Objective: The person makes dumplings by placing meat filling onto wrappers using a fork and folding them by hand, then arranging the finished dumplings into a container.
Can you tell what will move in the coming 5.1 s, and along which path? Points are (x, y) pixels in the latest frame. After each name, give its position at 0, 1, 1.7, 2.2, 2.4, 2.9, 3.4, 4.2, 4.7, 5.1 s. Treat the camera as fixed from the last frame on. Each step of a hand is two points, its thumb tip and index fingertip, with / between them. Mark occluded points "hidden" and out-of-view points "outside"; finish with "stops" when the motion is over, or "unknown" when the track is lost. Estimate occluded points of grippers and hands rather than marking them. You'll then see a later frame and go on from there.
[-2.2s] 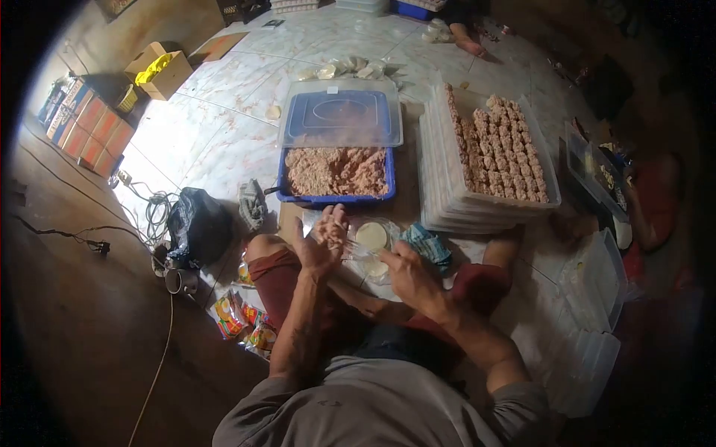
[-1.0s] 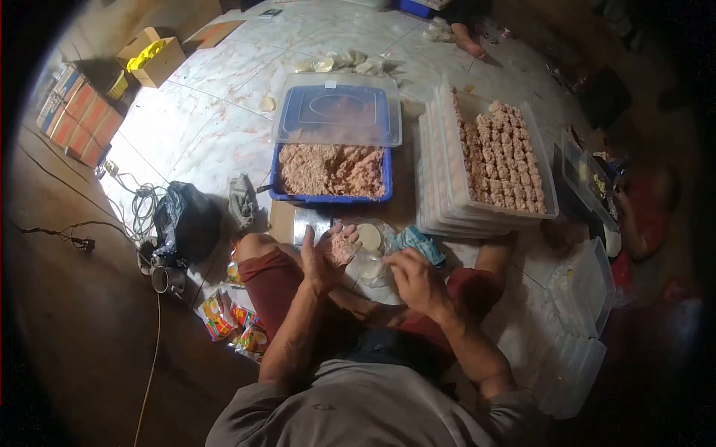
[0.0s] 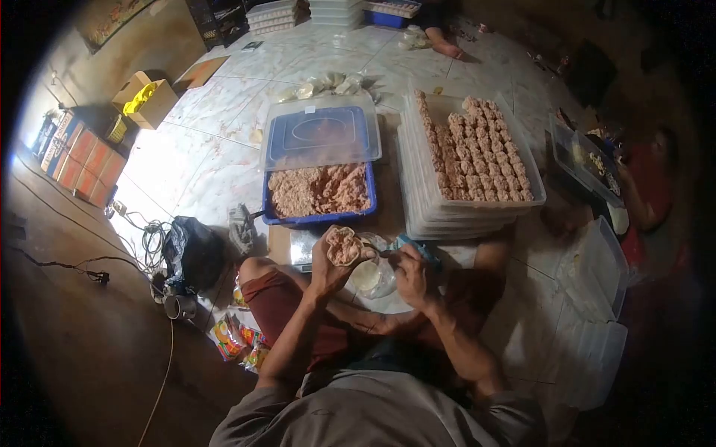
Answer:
metal fork: (387, 242) (383, 251) (383, 251) (387, 257) (376, 258) (385, 248) (381, 252) (377, 256) (365, 242) (343, 201)
meat dumpling in a round wrapper: (342, 246) (320, 245) (332, 250) (325, 247) (341, 242) (336, 250) (340, 249) (347, 251) (331, 242) (388, 169)
left hand: (369, 252)/(352, 236) (354, 256)/(334, 237) (361, 257)/(341, 241) (363, 263)/(341, 243) (373, 257)/(349, 240) (355, 256)/(346, 241) (358, 258)/(346, 244) (356, 266)/(350, 248) (349, 254)/(338, 235) (314, 226)/(329, 209)
right hand: (402, 264)/(392, 254) (392, 273)/(384, 269) (387, 277)/(378, 272) (392, 279)/(386, 273) (388, 278)/(386, 272) (391, 262)/(387, 257) (388, 265)/(384, 261) (383, 267)/(380, 263) (371, 248)/(367, 243) (338, 220)/(339, 206)

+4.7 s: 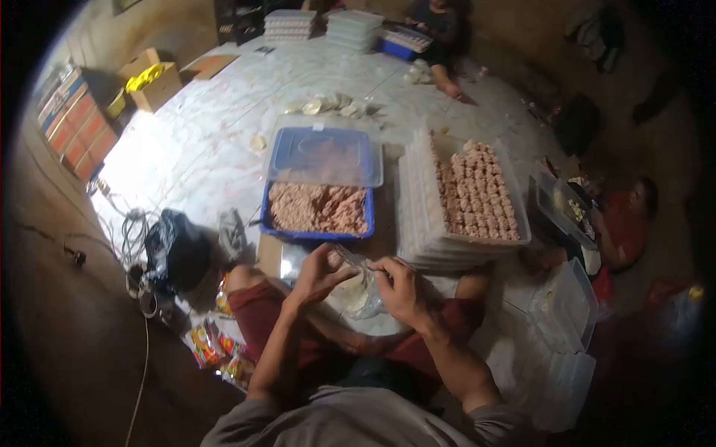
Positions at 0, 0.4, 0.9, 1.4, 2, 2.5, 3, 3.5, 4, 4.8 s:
metal fork: (360, 264) (342, 222) (344, 224) (344, 224) (334, 216) (329, 208) (355, 203) (367, 221) (365, 229) (373, 214)
meat dumpling in a round wrapper: (335, 260) (396, 198) (451, 142) hidden hidden hidden hidden hidden hidden hidden
round wrapper for a meat dumpling: hidden hidden (356, 267) (356, 267) (346, 268) (343, 272) (340, 269) (343, 247) (330, 239) (308, 264)
left hand: (351, 273)/(341, 254) (329, 242)/(339, 228) (351, 268)/(347, 267) (352, 284)/(349, 269) (349, 272)/(344, 273) (342, 261)/(338, 259) (330, 255)/(338, 254) (308, 231)/(342, 231) (289, 231)/(328, 226) (281, 248)/(307, 245)
right hand: (379, 270)/(375, 265) (348, 239)/(350, 227) (450, 141)/(448, 133) (447, 134)/(445, 134) (349, 217)/(346, 210) (334, 202)/(331, 204) (362, 204)/(360, 205) (372, 225)/(374, 226) (372, 239)/(371, 235) (385, 220)/(382, 216)

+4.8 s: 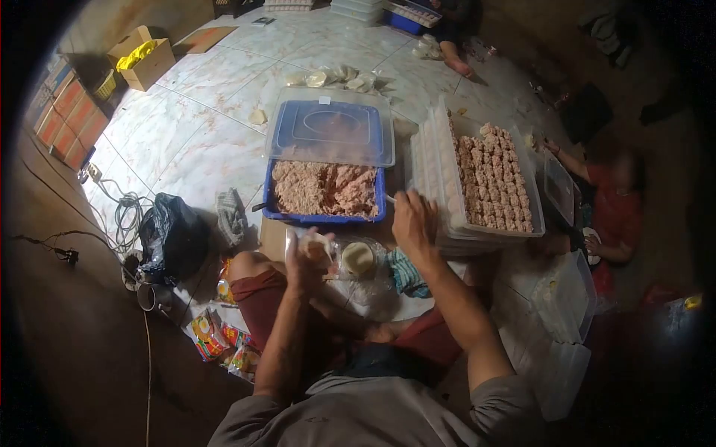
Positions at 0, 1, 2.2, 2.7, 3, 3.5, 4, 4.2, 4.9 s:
metal fork: (387, 198) (377, 176) (370, 261) (360, 256) (357, 273) (363, 270) (372, 237) (377, 244) (375, 278)
round wrapper for a meat dumpling: (317, 250) (325, 259) (337, 249) (345, 267) (330, 255) (341, 264) (365, 275) (352, 271) (357, 257)
left hand: (287, 234)/(315, 230) (297, 236)/(330, 236) (302, 227)/(350, 225) (309, 239)/(352, 239) (297, 240)/(335, 231) (308, 242)/(347, 242) (363, 285)/(370, 260) (367, 282)/(366, 258) (387, 267)/(370, 254)
right hand: (401, 206)/(398, 201) (388, 179)/(389, 181) (393, 267)/(383, 261) (394, 264)/(384, 262) (376, 290)/(368, 282) (393, 287)/(385, 280) (378, 278)/(372, 266) (385, 264)/(382, 255) (388, 289)/(379, 281)

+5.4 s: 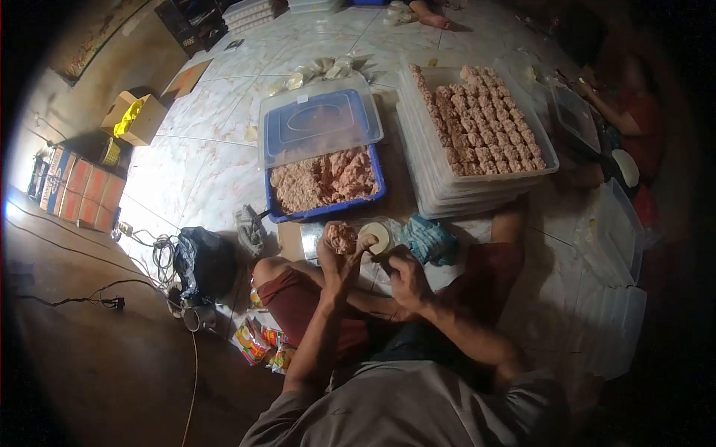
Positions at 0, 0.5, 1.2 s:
metal fork: (378, 256) (388, 242) (383, 251)
right hand: (392, 267)/(382, 262) (406, 263)/(401, 260) (410, 260)/(401, 251)

